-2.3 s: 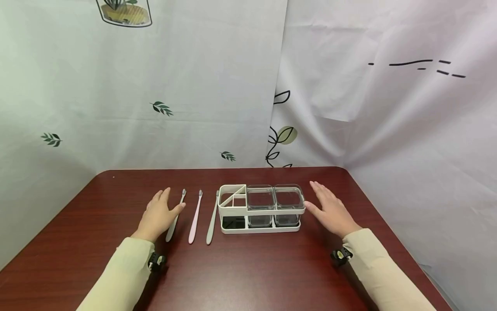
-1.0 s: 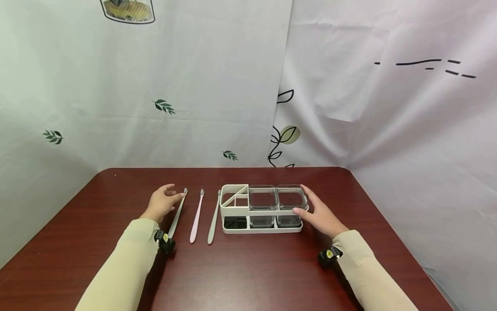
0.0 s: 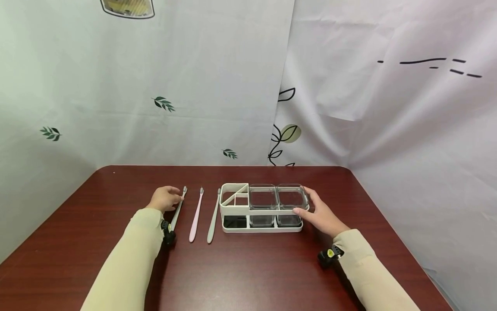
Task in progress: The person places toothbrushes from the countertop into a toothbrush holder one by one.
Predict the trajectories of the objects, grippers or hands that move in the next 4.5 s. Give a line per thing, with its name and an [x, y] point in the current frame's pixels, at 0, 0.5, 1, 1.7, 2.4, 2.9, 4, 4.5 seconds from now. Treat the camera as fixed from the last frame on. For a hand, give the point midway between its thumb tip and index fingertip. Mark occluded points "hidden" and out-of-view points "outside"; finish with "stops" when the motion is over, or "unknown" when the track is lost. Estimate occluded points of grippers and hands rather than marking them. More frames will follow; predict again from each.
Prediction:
pale green toothbrush: [177, 213] [177, 212] [178, 212] [178, 209] [182, 195] [188, 186] [216, 167] [228, 170]
left hand: [175, 197] [176, 199] [176, 200] [176, 196] [176, 176] [181, 165] [205, 147] [216, 154]

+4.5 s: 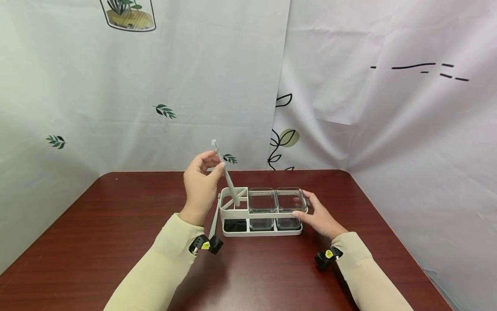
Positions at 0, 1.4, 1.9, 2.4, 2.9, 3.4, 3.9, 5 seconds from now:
pale green toothbrush: [227, 174] [241, 196] [243, 199] stops
left hand: [215, 158] [237, 183] [239, 187] [242, 190] [244, 191] [244, 189] [239, 185] [203, 179]

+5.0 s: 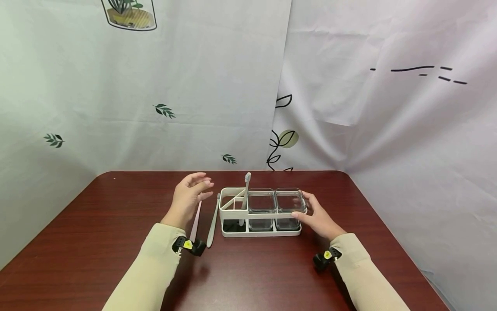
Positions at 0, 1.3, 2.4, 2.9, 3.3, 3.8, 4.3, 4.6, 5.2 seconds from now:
pink toothbrush: [196, 219] [196, 219] [196, 219] [197, 218] [198, 218] [198, 218] [197, 213] [197, 210] [201, 201]
left hand: [203, 179] [192, 192] [192, 202] [194, 205] [195, 205] [195, 204] [192, 202] [192, 197] [195, 183]

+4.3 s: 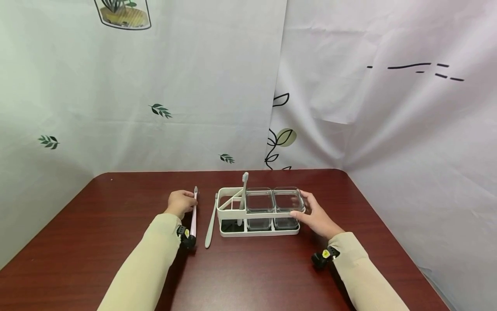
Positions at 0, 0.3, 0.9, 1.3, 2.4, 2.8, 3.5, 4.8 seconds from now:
pink toothbrush: [194, 214] [194, 211] [198, 202] [201, 195] [216, 179] [222, 175] [231, 179] [235, 199]
left hand: [190, 202] [190, 197] [193, 183] [194, 176] [205, 159] [211, 158] [224, 166] [230, 187]

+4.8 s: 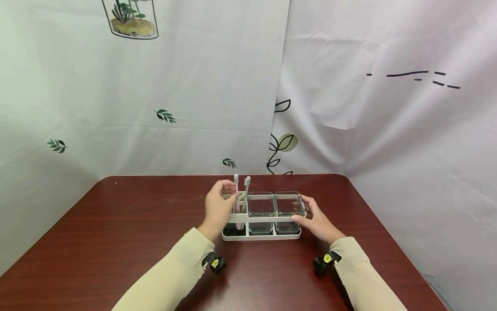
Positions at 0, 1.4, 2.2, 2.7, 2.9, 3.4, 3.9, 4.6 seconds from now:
left hand: [233, 190] [230, 192] [208, 187] [197, 185] [193, 187] [195, 195] [204, 201] [211, 207]

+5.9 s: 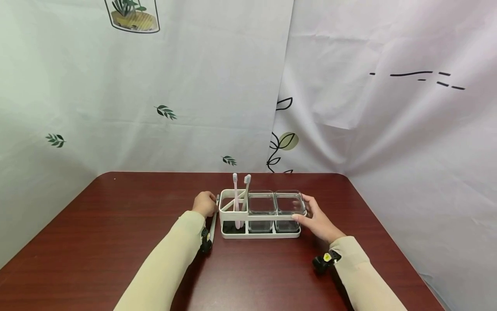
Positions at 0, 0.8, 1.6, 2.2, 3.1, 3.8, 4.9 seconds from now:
pale green toothbrush: [214, 222] [213, 220] [209, 209] [209, 200] [210, 189] [218, 178] [239, 193]
left hand: [211, 209] [210, 207] [204, 192] [200, 183] [198, 171] [205, 164] [233, 182]

